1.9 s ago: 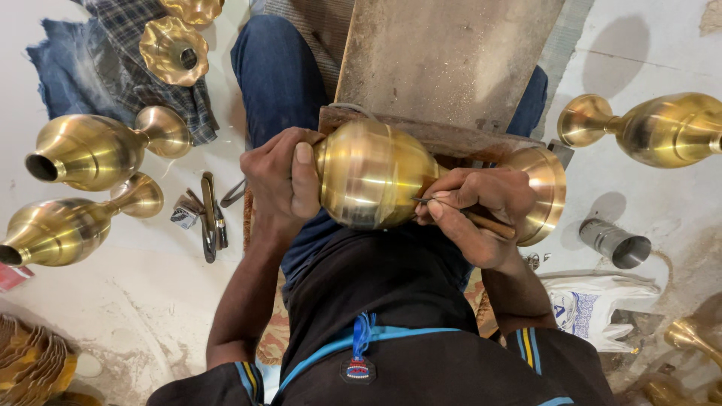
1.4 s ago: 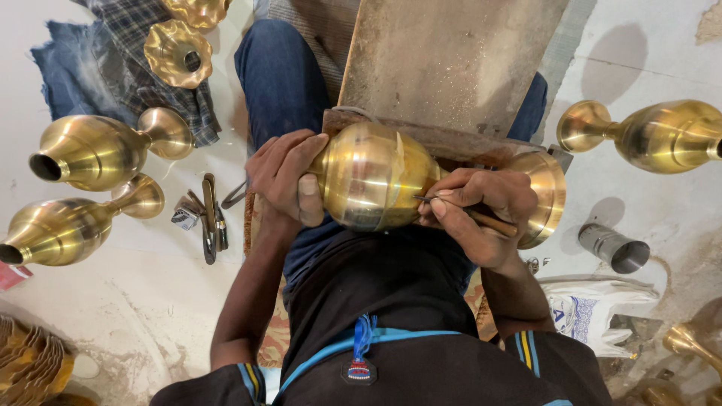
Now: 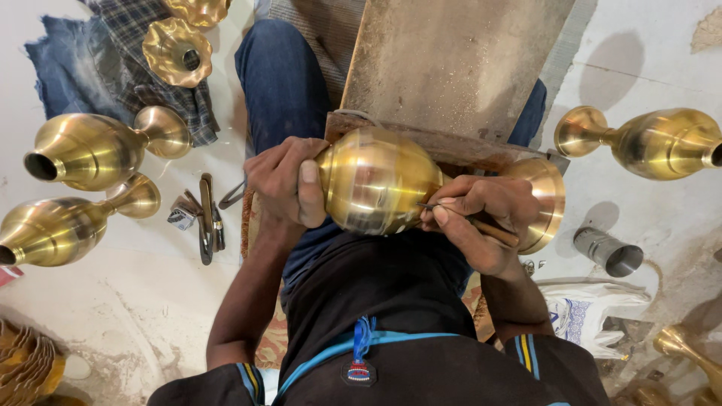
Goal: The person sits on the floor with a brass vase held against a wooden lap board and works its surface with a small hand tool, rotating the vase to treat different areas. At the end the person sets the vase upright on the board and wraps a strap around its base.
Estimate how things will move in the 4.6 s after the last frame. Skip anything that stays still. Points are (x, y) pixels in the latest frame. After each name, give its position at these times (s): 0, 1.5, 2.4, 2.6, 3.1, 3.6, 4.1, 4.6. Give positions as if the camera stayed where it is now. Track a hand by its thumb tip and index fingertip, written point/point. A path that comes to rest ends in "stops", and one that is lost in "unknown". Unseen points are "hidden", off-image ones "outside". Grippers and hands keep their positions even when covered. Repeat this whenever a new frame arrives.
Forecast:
brass vase: (414, 188) (416, 188) (425, 187) (414, 187) (408, 173) (410, 166) (399, 141) (378, 154)
small wooden-handled scraping tool: (478, 223) (479, 217) (524, 282) (601, 292) (545, 184) (559, 156) (564, 132) (602, 121)
wooden two-bar cradle with strap: (453, 148) (453, 148) (453, 148) (453, 148) (453, 148) (451, 154) (466, 161) (480, 155)
left hand: (312, 157)/(323, 144) (315, 144)/(323, 144) (315, 155)/(326, 143) (290, 187)/(313, 148) (303, 184)/(312, 145) (307, 172)/(315, 134) (298, 174)/(314, 137) (275, 181)/(293, 149)
right hand: (443, 203)/(459, 218) (445, 200)/(452, 212) (492, 283)/(481, 265) (610, 262)/(617, 233) (496, 173)/(533, 134) (521, 128)/(551, 92) (497, 136)/(532, 76) (528, 113)/(574, 63)

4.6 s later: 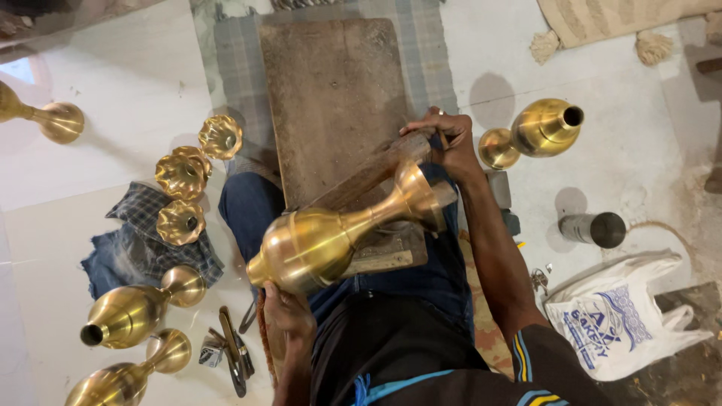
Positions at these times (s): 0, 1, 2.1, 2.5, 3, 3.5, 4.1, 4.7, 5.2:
brass vase: (342, 231) (334, 182) (263, 189) (128, 259) (148, 253) (185, 230) (222, 212) (286, 181) (337, 174)
wooden two-bar cradle with strap: (367, 192) (346, 173) (341, 176) (343, 166) (366, 159) (370, 159) (352, 169) (358, 181) (344, 192)
left hand: (265, 283)/(276, 255) (290, 252)/(264, 221) (280, 277)/(220, 206) (210, 340)/(144, 298) (219, 330)/(146, 291) (230, 319)/(152, 268) (267, 304)/(169, 249) (302, 280)/(217, 209) (295, 240)/(286, 148)
right hand: (400, 154)/(400, 116) (447, 235)/(434, 227) (351, 291)/(372, 302) (295, 251)/(309, 240) (388, 251)/(391, 242) (343, 179)/(365, 175) (361, 236)/(352, 218) (342, 239)/(338, 207) (416, 273)/(411, 264)

